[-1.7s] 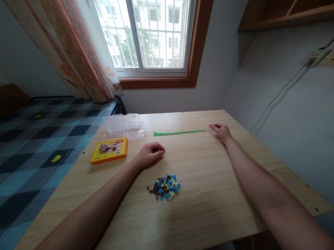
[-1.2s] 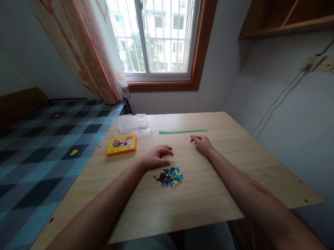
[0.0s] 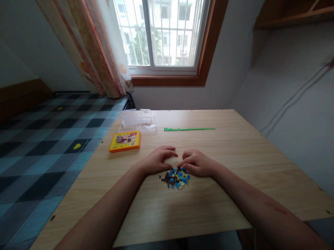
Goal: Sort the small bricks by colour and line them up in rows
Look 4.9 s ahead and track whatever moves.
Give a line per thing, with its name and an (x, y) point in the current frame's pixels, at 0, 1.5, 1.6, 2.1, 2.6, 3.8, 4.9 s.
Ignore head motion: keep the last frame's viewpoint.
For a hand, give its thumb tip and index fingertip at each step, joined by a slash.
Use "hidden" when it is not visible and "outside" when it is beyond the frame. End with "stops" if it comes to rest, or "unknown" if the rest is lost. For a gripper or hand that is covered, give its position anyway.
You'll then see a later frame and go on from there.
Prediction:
left hand: (171, 168)/(178, 157) (171, 168)/(178, 159) (171, 168)/(178, 159) (172, 170)/(178, 159) (170, 165)/(176, 156) (165, 169)/(169, 152) (161, 177)/(168, 154)
right hand: (183, 167)/(181, 171) (183, 174)/(177, 173) (183, 175)/(178, 174) (184, 164)/(184, 170) (182, 170)/(184, 174) (180, 172)/(172, 168) (179, 177)/(171, 170)

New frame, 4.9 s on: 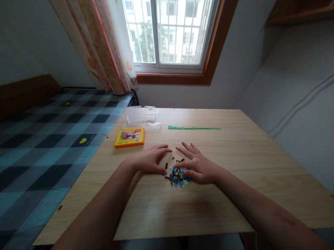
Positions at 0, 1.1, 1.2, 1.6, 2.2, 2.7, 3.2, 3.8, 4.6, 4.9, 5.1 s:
left hand: (165, 174)/(171, 152) (167, 165)/(171, 153) (168, 162)/(171, 153) (169, 165)/(172, 154) (172, 172)/(178, 153) (170, 166)/(174, 153) (167, 169)/(173, 151) (168, 167)/(172, 151) (171, 168)/(174, 148) (170, 166)/(173, 149) (168, 165)/(171, 148)
right hand: (183, 175)/(174, 167) (182, 176)/(176, 170) (182, 176)/(176, 170) (180, 180)/(170, 171) (181, 179)/(171, 171) (182, 176)/(175, 170) (181, 169)/(174, 164) (183, 169)/(175, 166) (184, 174)/(177, 172) (183, 173)/(178, 171) (185, 166)/(179, 165)

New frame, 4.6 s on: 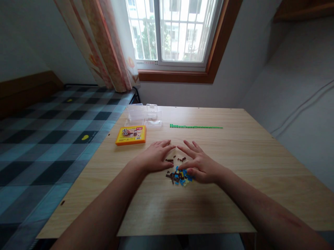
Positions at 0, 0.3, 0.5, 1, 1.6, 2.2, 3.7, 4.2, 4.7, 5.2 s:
left hand: (172, 166)/(176, 147) (172, 164)/(175, 147) (170, 163)/(173, 147) (165, 169)/(172, 146) (171, 165)/(173, 145) (168, 176)/(173, 146) (170, 168)/(174, 145) (172, 172)/(178, 146) (172, 174)/(180, 147) (166, 173)/(174, 146)
right hand: (185, 173)/(178, 170) (185, 171)/(179, 169) (187, 164)/(180, 163) (182, 173)/(174, 168) (186, 166)/(179, 164) (181, 180)/(173, 175) (181, 181)/(173, 173) (183, 176)/(178, 173) (187, 170)/(184, 170) (185, 171)/(183, 172)

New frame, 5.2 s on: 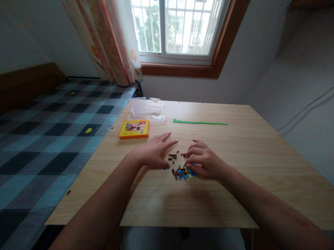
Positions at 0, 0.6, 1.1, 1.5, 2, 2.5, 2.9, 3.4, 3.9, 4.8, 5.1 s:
left hand: (168, 168)/(177, 141) (174, 166)/(177, 139) (174, 179)/(183, 147) (167, 182)/(182, 148) (177, 168)/(181, 143) (177, 179)/(184, 147) (175, 173)/(183, 145) (173, 176)/(182, 146) (175, 162)/(179, 141) (177, 171)/(183, 144) (175, 164)/(180, 142)
right hand: (188, 166)/(186, 167) (180, 174)/(179, 172) (181, 169)/(182, 170) (200, 155)/(200, 157) (198, 158)/(196, 160) (186, 169)/(183, 169) (186, 170)/(184, 170) (185, 173)/(178, 169) (186, 174)/(179, 173) (185, 172)/(181, 171) (188, 164)/(182, 162)

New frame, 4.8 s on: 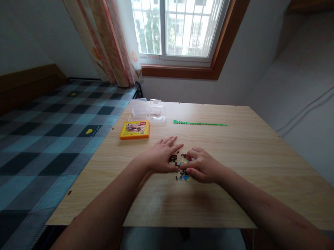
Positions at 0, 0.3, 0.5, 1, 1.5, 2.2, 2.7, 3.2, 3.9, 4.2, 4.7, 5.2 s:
left hand: (177, 171)/(183, 145) (175, 164)/(180, 143) (178, 165)/(182, 145) (176, 162)/(182, 143) (176, 161)/(182, 144) (177, 156)/(182, 142) (176, 155)/(181, 141) (177, 156)/(182, 142) (177, 159)/(183, 145) (178, 169)/(187, 147) (178, 167)/(186, 146) (182, 161)/(185, 139)
right hand: (185, 172)/(181, 171) (188, 164)/(182, 162) (188, 159)/(182, 157) (188, 164)/(181, 163) (190, 165)/(182, 164) (194, 159)/(190, 165) (192, 159)/(190, 163) (191, 161)/(189, 165) (193, 157)/(189, 159) (191, 163)/(188, 165) stops

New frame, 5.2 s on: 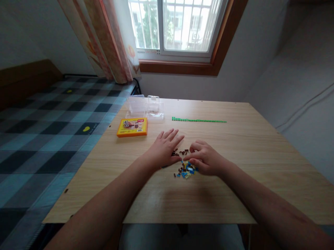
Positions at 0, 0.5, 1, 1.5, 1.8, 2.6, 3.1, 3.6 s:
left hand: (180, 158)/(184, 137) (178, 153)/(182, 139) (175, 173)/(185, 145) (175, 168)/(183, 143) (176, 161)/(183, 143) (178, 167)/(184, 144) (177, 162)/(185, 144) (178, 167)/(187, 146)
right hand: (189, 162)/(184, 162) (187, 165)/(182, 165) (190, 168)/(183, 168) (187, 173)/(180, 170) (190, 163)/(184, 163) (190, 168)/(186, 169) (188, 172)/(184, 171) (192, 164)/(190, 166)

